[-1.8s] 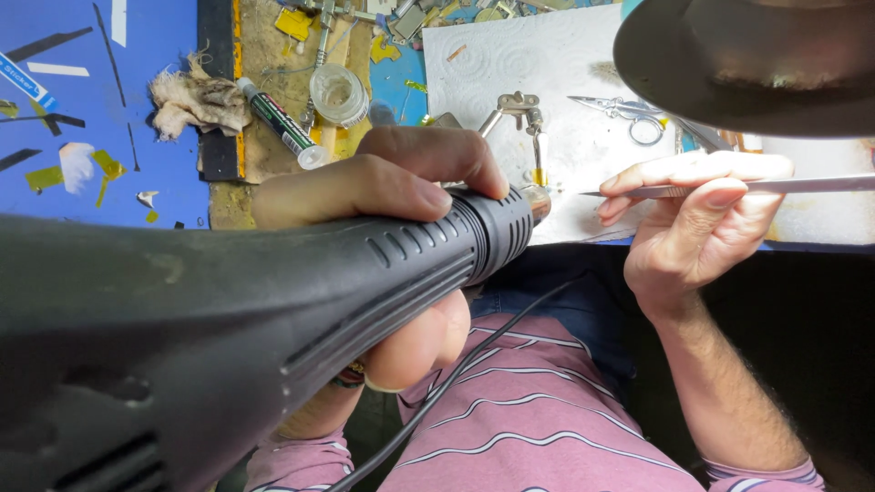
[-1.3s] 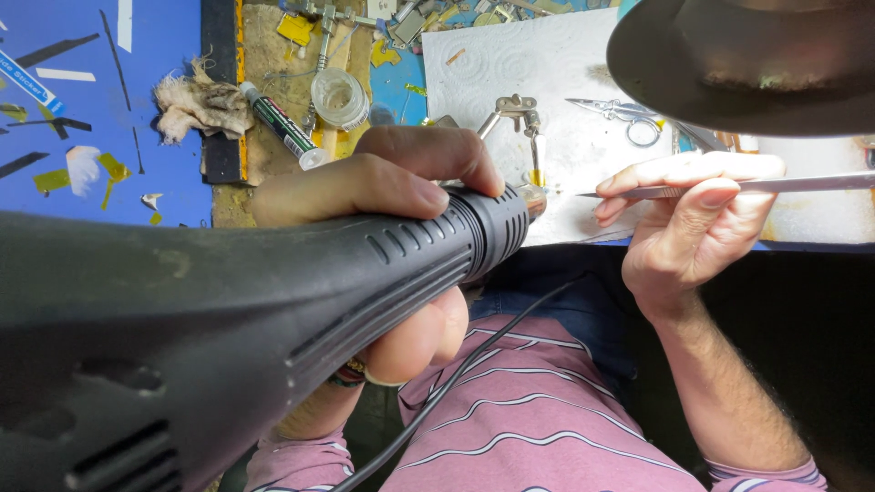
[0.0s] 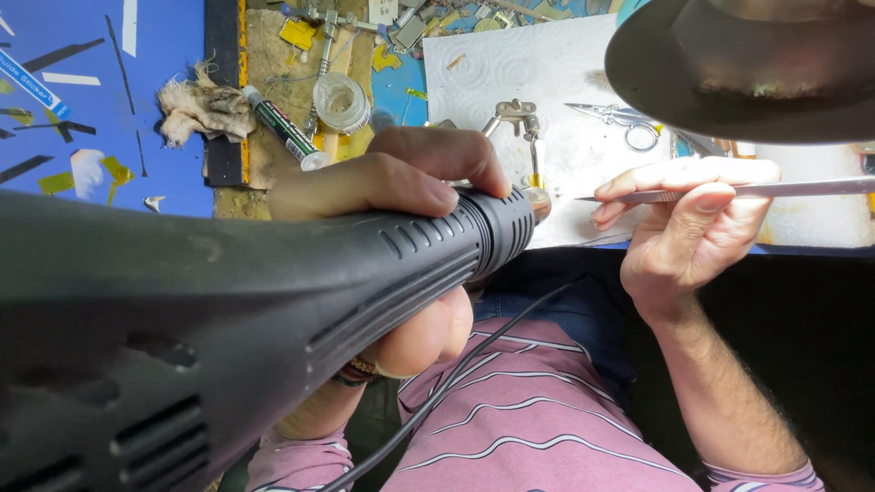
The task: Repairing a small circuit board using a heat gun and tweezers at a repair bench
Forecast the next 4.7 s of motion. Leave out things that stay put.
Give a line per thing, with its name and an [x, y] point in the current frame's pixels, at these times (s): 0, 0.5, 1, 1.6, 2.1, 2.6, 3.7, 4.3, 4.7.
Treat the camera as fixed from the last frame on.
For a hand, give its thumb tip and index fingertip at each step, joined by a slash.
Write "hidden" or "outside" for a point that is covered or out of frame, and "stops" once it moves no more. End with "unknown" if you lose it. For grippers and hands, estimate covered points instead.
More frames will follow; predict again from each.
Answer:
black heat gun: [246, 312] [230, 327] [226, 321] [212, 329] [235, 319] [227, 329] [237, 330] [245, 309] [247, 322]
steel scalpel: [729, 191] [728, 191] [736, 187] [743, 180] [723, 186] [717, 199] [704, 192] stops
left hand: [452, 248]/[435, 211] [470, 279]/[419, 215] [430, 320]/[420, 208] [424, 339]/[423, 213] [470, 249]/[423, 206] [387, 229]/[426, 210] [415, 234]/[433, 215] [453, 260]/[443, 214] [435, 276]/[441, 212]
right hand: [717, 195]/[706, 183] [718, 195]/[705, 185] [728, 168]/[718, 161] [760, 179]/[747, 174] [754, 197]/[749, 171] [746, 218]/[782, 198] [710, 206]/[723, 188] [712, 205]/[700, 192] [712, 207]/[699, 202]

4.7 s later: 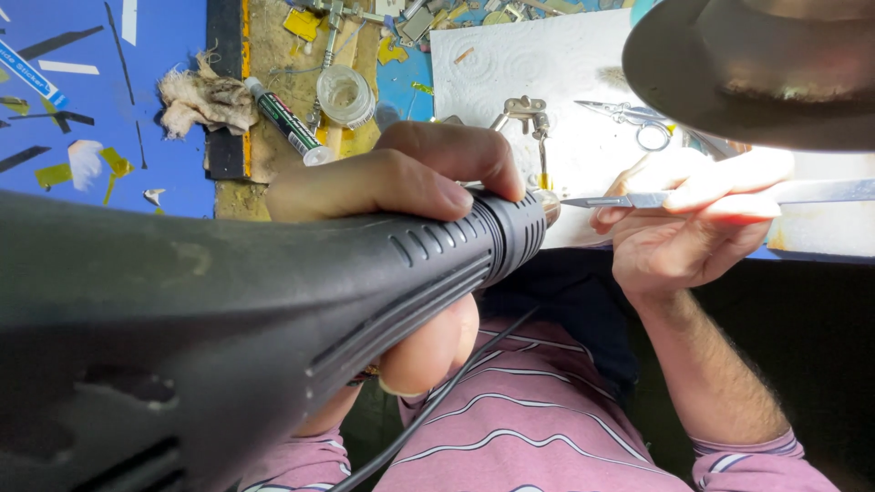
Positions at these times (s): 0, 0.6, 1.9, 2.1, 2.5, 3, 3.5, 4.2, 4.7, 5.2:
black heat gun: [249, 325] [237, 306] [222, 304] [222, 303] [220, 302] [224, 297] [221, 303] [229, 296] [210, 306] [195, 295]
steel scalpel: [718, 197] [713, 198] [711, 197] [707, 194] [706, 191] [705, 192] [705, 184] [702, 190] [722, 187] [721, 183]
left hand: [449, 280]/[454, 211] [463, 227]/[434, 195] [449, 278]/[418, 203] [443, 284]/[417, 199] [422, 301]/[408, 196] [450, 258]/[409, 197] [446, 279]/[413, 197] [455, 298]/[431, 206] [461, 269]/[404, 202] [387, 328]/[410, 203]
right hand: [728, 208]/[713, 203] [723, 212]/[670, 205] [721, 208]/[699, 197] [718, 207]/[674, 198] [711, 204]/[673, 197] [714, 202]/[675, 194] [707, 190]/[686, 187] [723, 203]/[659, 194] [745, 199]/[782, 178] [747, 198]/[688, 163]

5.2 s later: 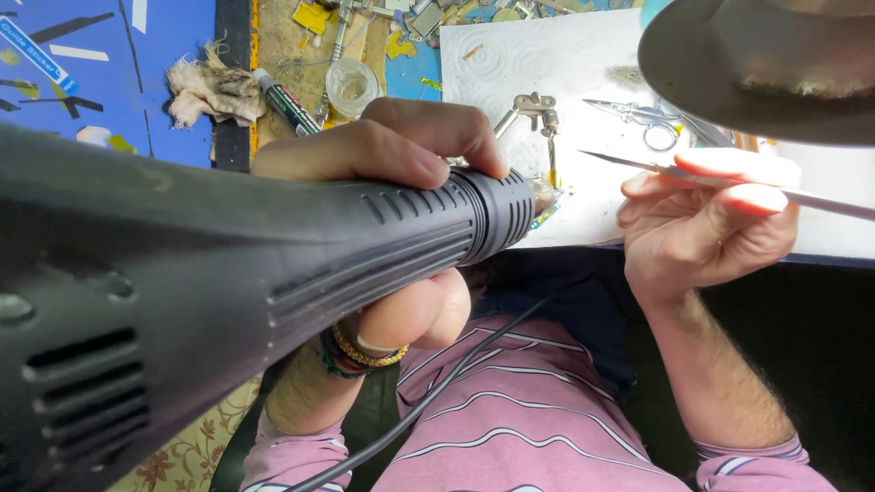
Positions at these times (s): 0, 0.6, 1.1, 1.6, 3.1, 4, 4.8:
black heat gun: [226, 271] [248, 246] [240, 244] [234, 262] [232, 275] [228, 270] [226, 262]
steel scalpel: [731, 183] [729, 160] [701, 155] [679, 161] [651, 155] [677, 142] [716, 140]
left hand: [423, 305]/[433, 189] [461, 284]/[441, 188] [438, 304]/[449, 173] [471, 273]/[434, 188] [463, 262]/[427, 197] [469, 273]/[430, 190] [443, 258]/[414, 191]
right hand: [758, 198]/[698, 163] [745, 164]/[719, 149] [712, 156]/[672, 160] [695, 157]/[650, 166] [659, 137]/[627, 157] [693, 120]/[673, 137] [680, 143]/[699, 145]

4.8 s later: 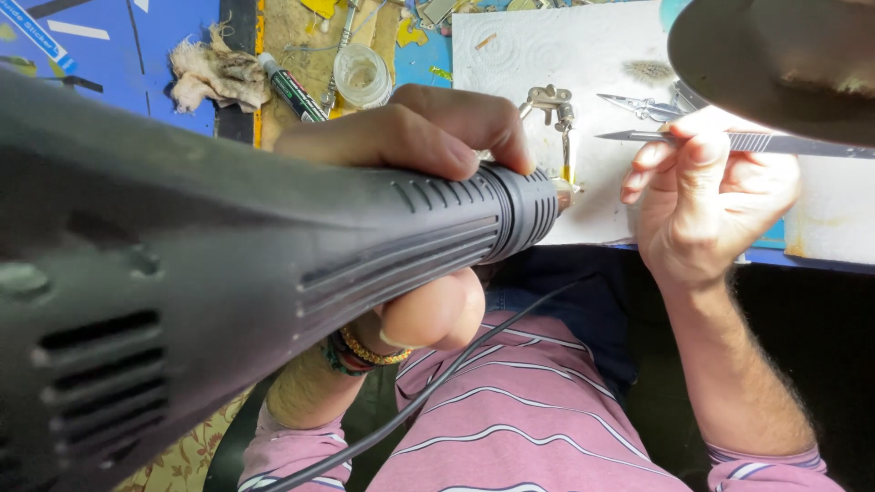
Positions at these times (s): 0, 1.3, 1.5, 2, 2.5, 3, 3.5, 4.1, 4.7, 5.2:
steel scalpel: [738, 141] [687, 158] [689, 157] [686, 157] [689, 158] [690, 159] [691, 158] [691, 160] [705, 158] [806, 205]
left hand: [464, 258]/[439, 187] [510, 296]/[457, 170] [519, 285]/[452, 162] [501, 286]/[449, 157] [490, 285]/[450, 157] [480, 292]/[450, 162] [470, 305]/[456, 172] [460, 311]/[462, 176] [463, 304]/[460, 177] [467, 291]/[449, 194]
right hand: [700, 143]/[720, 145] [678, 157]/[650, 164] [680, 156]/[650, 164] [674, 156]/[647, 164] [678, 157]/[645, 168] [681, 160]/[650, 166] [684, 156]/[650, 164] [680, 158]/[649, 169] [705, 150]/[672, 159] [852, 193]/[762, 197]

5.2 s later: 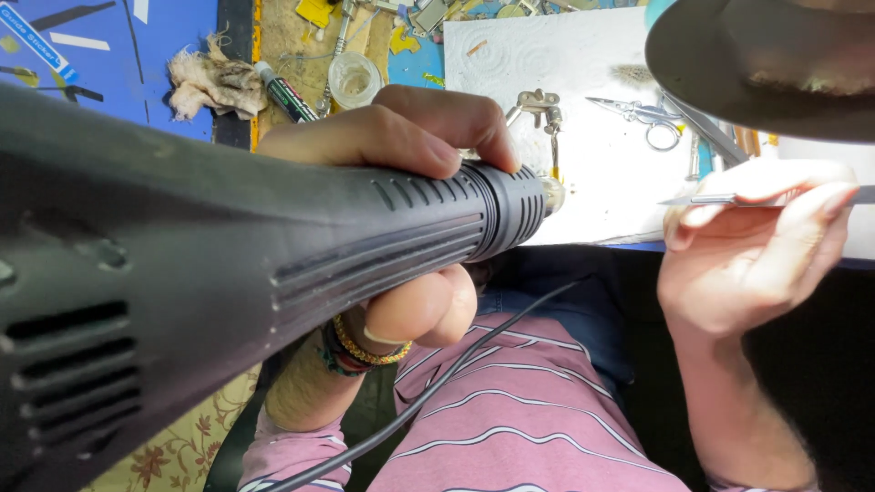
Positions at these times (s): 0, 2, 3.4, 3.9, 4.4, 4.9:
black heat gun: [226, 253] [231, 230] [217, 261] [220, 265] [260, 240] [260, 273]
steel scalpel: [779, 200] [610, 173] stops
black curved tweezers: [712, 135] [764, 293] [769, 192] [750, 182] stops
left hand: [449, 284]/[429, 192] [422, 269]/[415, 266] [463, 292]/[433, 189] [456, 302]/[434, 183] [444, 322]/[466, 170] [506, 287]/[458, 192]
right hand: [824, 188]/[740, 193] [723, 259]/[723, 264] [749, 182]/[800, 171] [714, 164]/[732, 161] stops

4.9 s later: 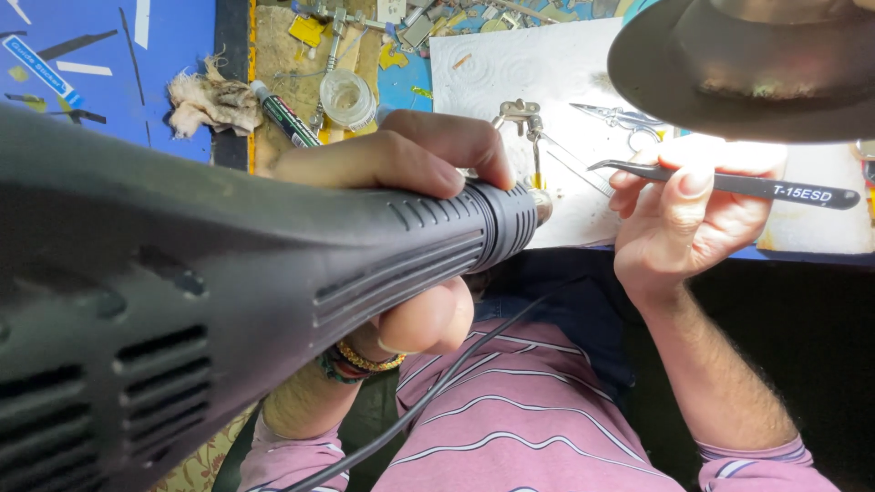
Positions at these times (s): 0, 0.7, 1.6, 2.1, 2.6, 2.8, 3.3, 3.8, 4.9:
black heat gun: [249, 273] [247, 263] [258, 247] [245, 253] [255, 245] [250, 256] [256, 248] [266, 251] [234, 272]
black curved tweezers: [725, 183] [720, 183] [725, 193] [719, 185] [703, 180] [715, 192] [686, 217] [671, 231] [660, 235]
left hand: [473, 281]/[436, 197] [465, 306]/[432, 192] [464, 286]/[443, 181] [483, 281]/[431, 181] [448, 307]/[444, 176] [423, 322]/[437, 185] [442, 294]/[439, 177] [440, 293]/[443, 182] [462, 263]/[424, 192]
right hand: [690, 167]/[713, 167] [687, 167]/[706, 165] [681, 189]/[685, 172] [666, 184]/[683, 170] [651, 180]/[651, 159] [658, 189]/[660, 171] [633, 202]/[666, 192] [623, 212]/[635, 204] [608, 218]/[637, 205]

